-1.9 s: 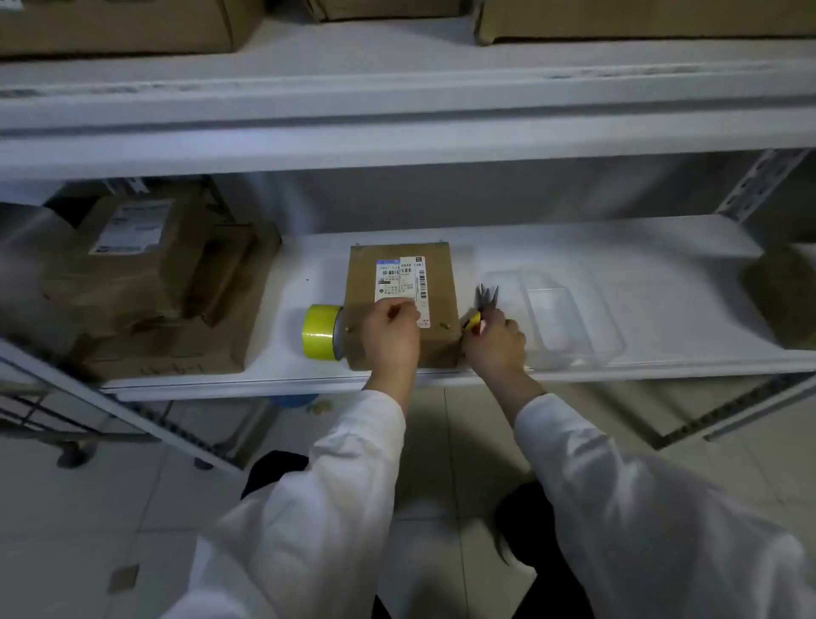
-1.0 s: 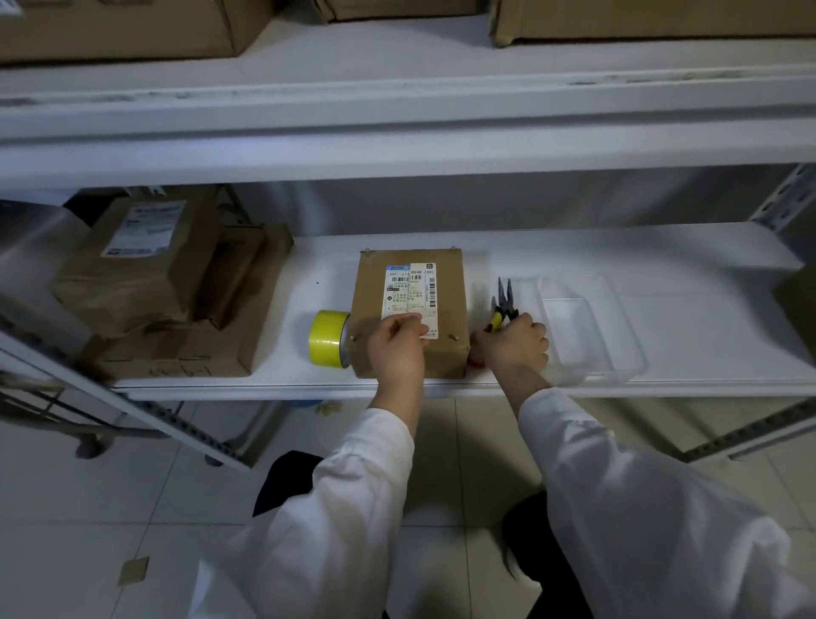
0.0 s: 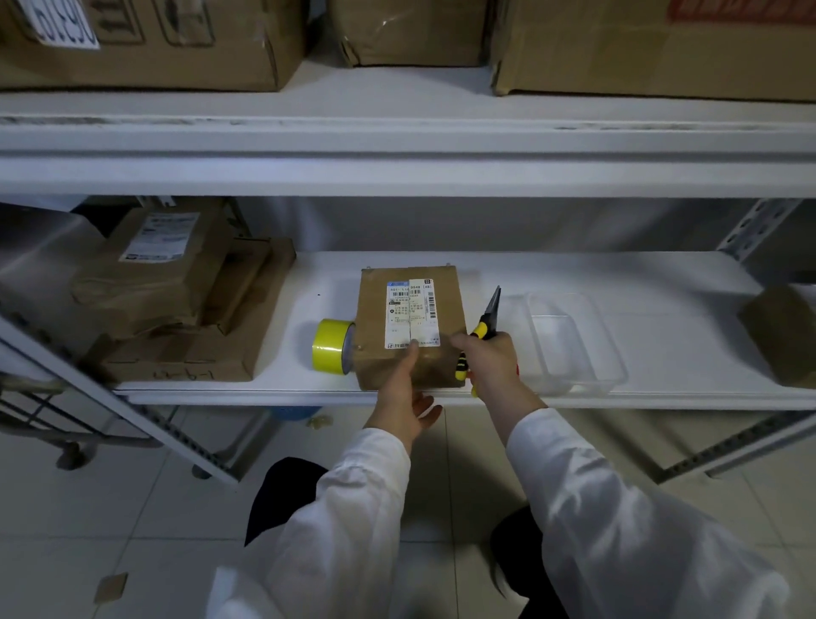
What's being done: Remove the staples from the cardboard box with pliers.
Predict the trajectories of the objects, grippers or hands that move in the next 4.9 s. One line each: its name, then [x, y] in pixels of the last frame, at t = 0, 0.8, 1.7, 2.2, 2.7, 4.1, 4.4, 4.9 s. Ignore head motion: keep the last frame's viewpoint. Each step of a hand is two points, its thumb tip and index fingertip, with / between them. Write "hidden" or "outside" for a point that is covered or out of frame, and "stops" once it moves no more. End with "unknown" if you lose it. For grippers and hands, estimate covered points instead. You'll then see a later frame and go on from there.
small cardboard box with white label: [409, 325] [354, 274] [324, 289] [338, 283] [353, 289] [415, 317] [412, 308] [422, 293]
yellow and black needle-nose pliers: [483, 331] [468, 341] [444, 374] [454, 372] [486, 347] [539, 344] [493, 341] [493, 337]
thin metal nail: hidden [436, 310] [413, 326] [430, 319] [462, 294] hidden [549, 359] [549, 359]
thin metal nail: [358, 346] [354, 298] [330, 318] [344, 311] [346, 308] [403, 338] [410, 333] [441, 331]
left hand: [422, 342]/[415, 364] [413, 306]/[354, 330] [389, 324]/[328, 352] [401, 319]/[344, 346] [410, 316]/[353, 345] [463, 357]/[400, 369] [465, 356]/[398, 362] [369, 336]/[396, 343]
right hand: [447, 336]/[468, 337] [440, 370]/[454, 343] [431, 400]/[439, 393] [441, 400]/[454, 397] [466, 374]/[471, 361] [513, 355]/[522, 353] [455, 334]/[475, 337] [461, 328]/[482, 330]

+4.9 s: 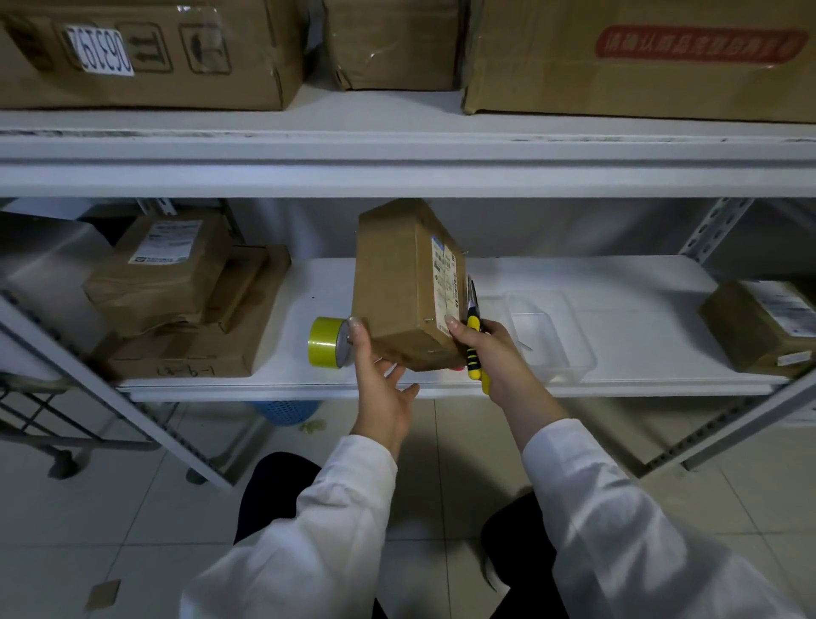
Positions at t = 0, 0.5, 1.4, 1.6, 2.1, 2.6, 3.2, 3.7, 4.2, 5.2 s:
small cardboard box with white label: [408, 286] [402, 282] [386, 281] [372, 280] [345, 275] [353, 280] [366, 280] [368, 278] [379, 297] [411, 299]
yellow and black needle-nose pliers: [473, 325] [457, 336] [446, 335] [439, 333] [426, 327] [421, 334] [425, 327] [429, 326] [482, 294] [539, 341]
thin metal nail: [426, 319] hidden hidden hidden [387, 276] [388, 277] [398, 270] [411, 266] [480, 230] hidden
left hand: [361, 322]/[385, 331] [359, 308]/[405, 309] [435, 332]/[366, 302] [429, 335]/[343, 316] [397, 303]/[324, 307] [403, 308]/[333, 320] [416, 302]/[356, 323] [417, 299]/[356, 319] [417, 287]/[349, 325] [426, 339]/[374, 327]
right hand: [444, 316]/[463, 321] [438, 324]/[436, 329] [429, 323]/[428, 328] [421, 320]/[423, 321] [406, 342]/[413, 310] [402, 350]/[400, 323] [405, 342]/[408, 313] [410, 341]/[413, 318] [455, 307]/[466, 283] [513, 347]/[523, 356]

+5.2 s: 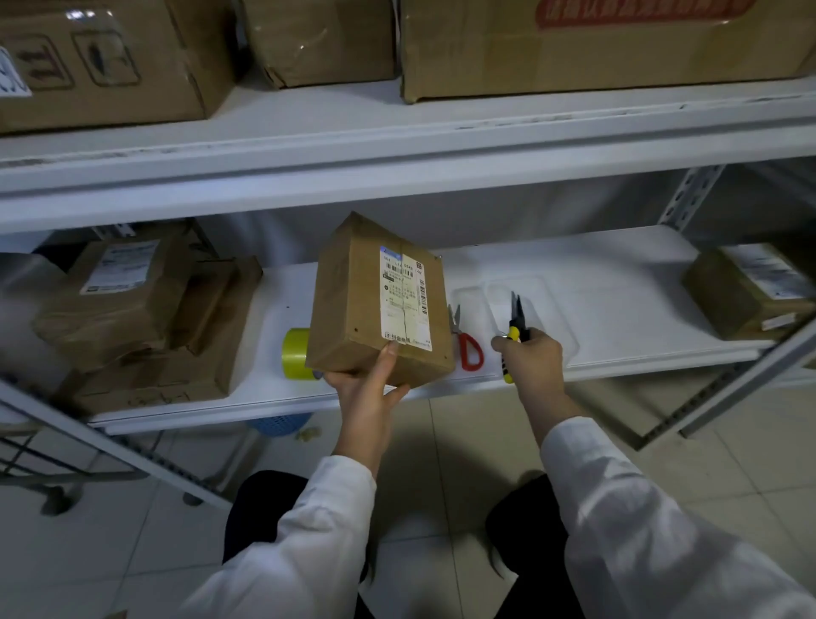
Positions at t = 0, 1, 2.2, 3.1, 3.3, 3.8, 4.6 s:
small cardboard box with white label: [379, 304] [366, 324] [372, 334] [381, 337] [377, 340] stops
yellow and black needle-nose pliers: [516, 332] [448, 319] [504, 318] [440, 302] [421, 308] [403, 309] [406, 298]
thin metal nail: hidden [430, 279] [498, 281] hidden hidden hidden hidden
thin metal nail: hidden [364, 236] [345, 250] [373, 251] [382, 253] [373, 256] [385, 244]
left hand: [396, 344]/[344, 335] [393, 373]/[340, 359] [390, 361]/[344, 364] [404, 375]/[360, 375] [409, 382]/[361, 376] [399, 384]/[349, 373] [403, 377]/[357, 372]
right hand: [491, 341]/[503, 349] [434, 339]/[442, 335] [485, 333]/[496, 340] [420, 317]/[436, 292] [402, 326]/[417, 296] [388, 329]/[397, 300] [390, 315]/[404, 286]

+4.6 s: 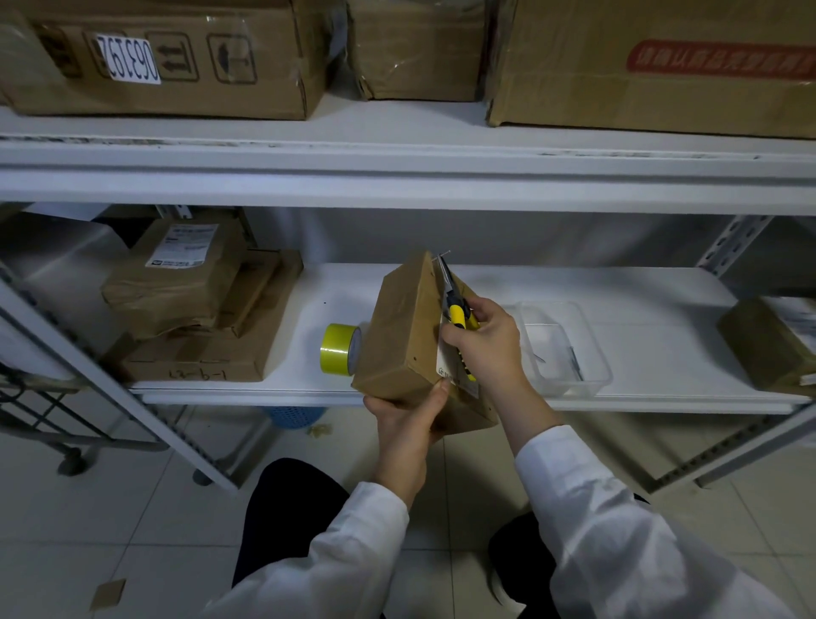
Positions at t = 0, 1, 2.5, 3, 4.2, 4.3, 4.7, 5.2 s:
small cardboard box with white label: [418, 342] [441, 343] [434, 314] [413, 323] [394, 329] [394, 329] [398, 336] [410, 335]
yellow and black needle-nose pliers: [456, 308] [558, 354] [496, 330] [485, 338] [481, 318] [482, 316] [536, 315] [571, 358]
thin metal nail: [442, 254] [559, 319] hidden hidden hidden hidden hidden hidden
thin metal nail: hidden hidden [504, 254] [478, 257] [463, 268] [466, 264] [522, 274] hidden
thin metal nail: hidden hidden [459, 356] [459, 376] [459, 379] [460, 378] [462, 367] [472, 364]
thin metal nail: hidden hidden hidden [376, 248] [360, 250] [361, 247] [354, 265] [365, 267]
left hand: [445, 383]/[399, 372] [454, 372]/[407, 364] [414, 373]/[373, 331] [402, 341]/[409, 346] [396, 344]/[375, 368] [397, 341]/[373, 368] [401, 343]/[381, 369] [413, 344]/[399, 365]
right hand: [439, 322]/[454, 296] [539, 362]/[550, 367] [460, 309]/[476, 320] [447, 322]/[460, 333] [470, 337]/[484, 324] [471, 335]/[486, 318] [519, 332]/[530, 325] [549, 373]/[566, 380]

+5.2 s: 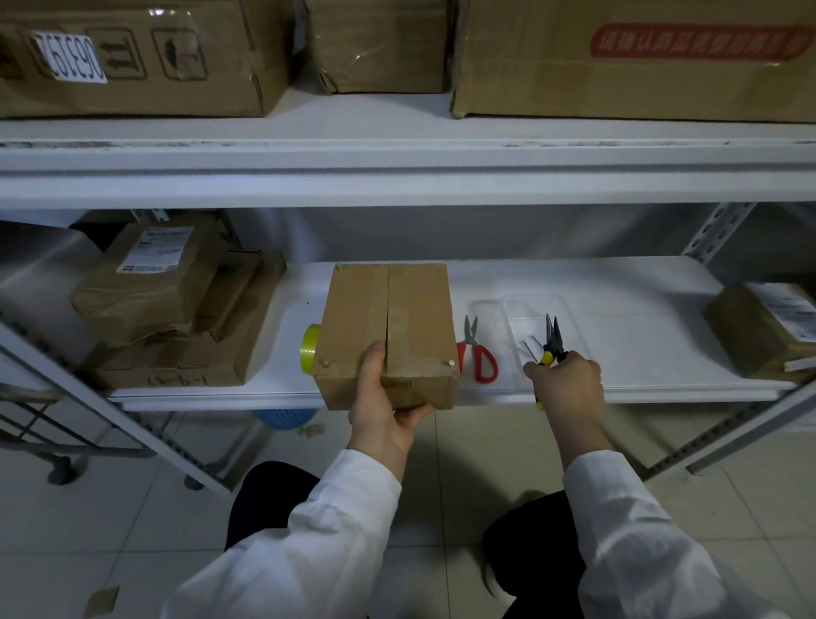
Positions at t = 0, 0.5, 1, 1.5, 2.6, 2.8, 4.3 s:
small cardboard box with white label: [386, 334] [358, 302] [325, 286] [325, 281] [333, 306] [364, 317] [393, 297]
yellow and black needle-nose pliers: [552, 352] [477, 332] [446, 352] [441, 347] [473, 312] [515, 339] [471, 334]
thin metal nail: [450, 362] [422, 329] [393, 311] [392, 308] [437, 265] [499, 302] hidden
thin metal nail: [325, 364] [302, 326] [273, 312] [276, 309] [282, 333] [307, 343] [395, 314]
thin metal nail: [338, 267] [307, 232] hidden hidden [276, 239] [312, 245] hidden
left hand: [388, 344]/[377, 365] [361, 310]/[341, 343] [332, 293]/[312, 336] [333, 291]/[310, 333] [337, 314]/[315, 355] [367, 328]/[346, 359] [317, 326]/[378, 325]
right hand: [531, 368]/[548, 375] [465, 360]/[468, 340] [435, 377]/[431, 345] [434, 366]/[429, 334] [462, 331]/[467, 306] [499, 359]/[508, 351] [444, 323]/[457, 316]

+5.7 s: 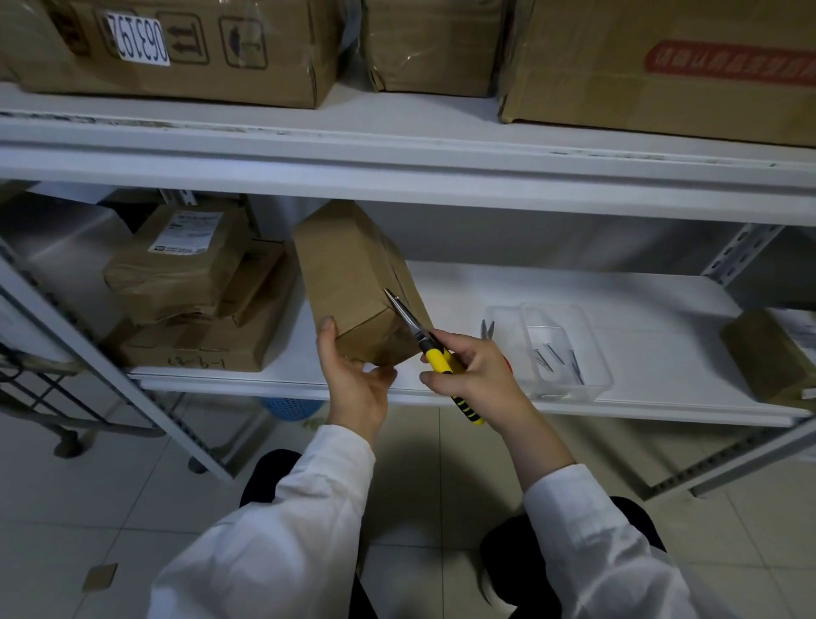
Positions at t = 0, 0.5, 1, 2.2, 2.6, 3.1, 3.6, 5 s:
small cardboard box with white label: [361, 283] [402, 305] [389, 317] [435, 354] [429, 351] [439, 347] [451, 374] [430, 352]
yellow and black needle-nose pliers: [435, 351] [445, 355] [459, 336] [492, 336] [462, 337] [469, 334] [553, 294] [557, 354]
thin metal nail: [389, 295] [385, 316] [411, 293] hidden hidden hidden hidden hidden
thin metal nail: hidden [351, 233] [337, 248] [430, 282] [430, 281] [447, 273] [564, 227] hidden
left hand: [336, 320]/[352, 317] [355, 300]/[372, 316] [377, 305]/[377, 322] [433, 365]/[384, 346] [436, 365]/[389, 351] [439, 357]/[403, 354] [428, 363]/[404, 382] [400, 354]/[391, 360]
right hand: [416, 373]/[411, 342] [441, 387]/[425, 341] [441, 365]/[440, 310] [473, 359]/[477, 329] [446, 359]/[451, 317] [451, 353]/[468, 310] [526, 308]/[540, 287] [535, 346]/[539, 356]

